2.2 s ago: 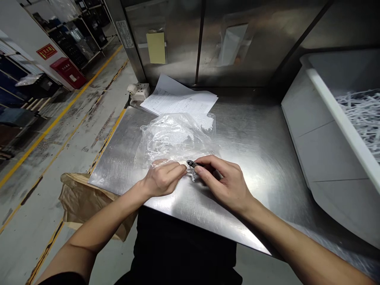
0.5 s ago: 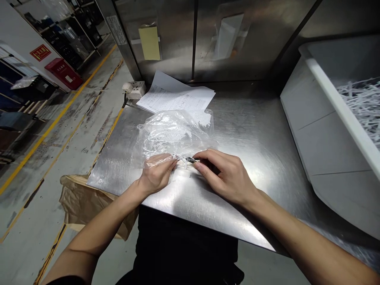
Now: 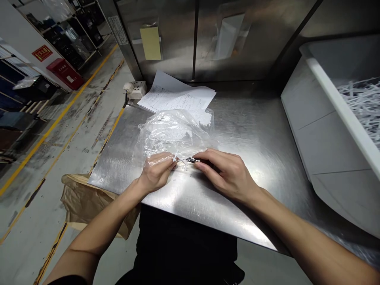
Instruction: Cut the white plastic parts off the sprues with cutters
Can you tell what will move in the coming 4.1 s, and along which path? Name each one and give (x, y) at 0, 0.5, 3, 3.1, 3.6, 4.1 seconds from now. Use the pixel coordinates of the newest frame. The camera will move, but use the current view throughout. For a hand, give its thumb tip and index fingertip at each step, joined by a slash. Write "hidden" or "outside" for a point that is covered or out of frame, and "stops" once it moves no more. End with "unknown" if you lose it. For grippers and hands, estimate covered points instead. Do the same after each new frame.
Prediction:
small metal cutters: (193, 160) (194, 159) hidden (181, 170) (183, 158) (178, 162)
left hand: (175, 161)/(175, 171) (175, 158)/(175, 168) (61, 184)/(67, 182) (69, 172)/(71, 171) unknown

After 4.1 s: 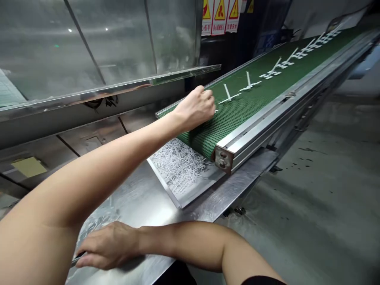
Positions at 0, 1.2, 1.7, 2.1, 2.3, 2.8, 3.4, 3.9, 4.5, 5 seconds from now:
small metal cutters: (77, 259) (88, 246) (89, 243) (89, 242) (90, 241) (92, 239) (87, 242) stops
white plastic sprue: (214, 112) outside (32, 253) (67, 259) (55, 273) (68, 264) (79, 258) (81, 257) (78, 259) (73, 265)
left hand: (210, 109)/(206, 110) outside/(69, 278) (42, 242)/(56, 233) (75, 257)/(79, 253) (64, 270)/(74, 261) (71, 262)/(78, 254) (77, 265)/(84, 259) (79, 265)/(85, 261) (82, 261)/(88, 259) (76, 261)/(84, 258)
right hand: (73, 269)/(77, 258) (83, 248)/(96, 244) unknown

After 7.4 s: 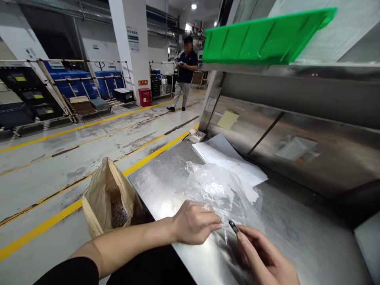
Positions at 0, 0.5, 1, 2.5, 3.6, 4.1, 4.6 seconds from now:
white plastic sprue: (225, 229) (227, 232) (226, 234) (227, 232) (222, 218) (221, 217) (218, 215)
left hand: (221, 225)/(218, 224) (222, 226)/(222, 232) (223, 227)/(223, 233) (221, 225)/(225, 231) (216, 210)/(214, 219) (217, 211)/(212, 221) (215, 208)/(211, 217)

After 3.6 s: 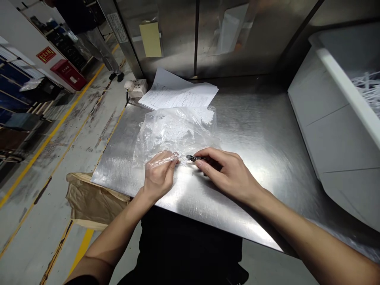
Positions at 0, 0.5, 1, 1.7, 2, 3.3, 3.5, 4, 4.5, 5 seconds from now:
white plastic sprue: (183, 160) (183, 160) (181, 160) (180, 160) (180, 159) (190, 165) stops
left hand: (175, 158)/(179, 166) (176, 158)/(178, 168) (174, 157)/(177, 165) (175, 158)/(177, 166) (175, 157)/(177, 166) (184, 166)/(187, 172) stops

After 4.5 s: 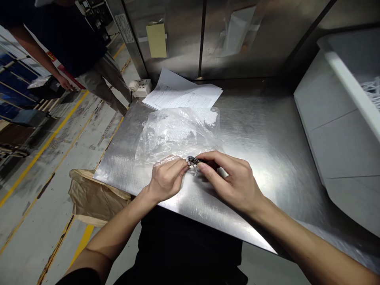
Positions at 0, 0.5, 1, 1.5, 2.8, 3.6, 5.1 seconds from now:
white plastic sprue: (192, 167) (191, 168) (190, 161) (186, 161) (187, 158) (184, 161) (87, 203)
left hand: (185, 166)/(188, 171) (185, 166)/(188, 171) (186, 164)/(191, 163) (179, 159)/(184, 162) (179, 157)/(177, 169) (179, 158)/(177, 170) (79, 202)/(83, 201)
right hand: (198, 163)/(194, 162) (197, 163)/(194, 163) (201, 155)/(198, 160) (199, 160)/(196, 160) (201, 156)/(197, 157) (197, 165)/(192, 163) (197, 165)/(196, 162)

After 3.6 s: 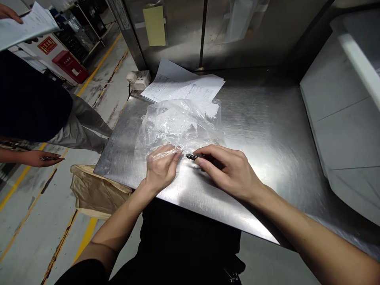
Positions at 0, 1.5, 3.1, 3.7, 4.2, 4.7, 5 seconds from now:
white plastic sprue: (184, 154) (89, 197) hidden hidden hidden hidden hidden
white plastic sprue: hidden hidden hidden (177, 172) (185, 163) (191, 161) (190, 162)
left hand: (179, 151)/(177, 163) (81, 197)/(85, 195) unknown

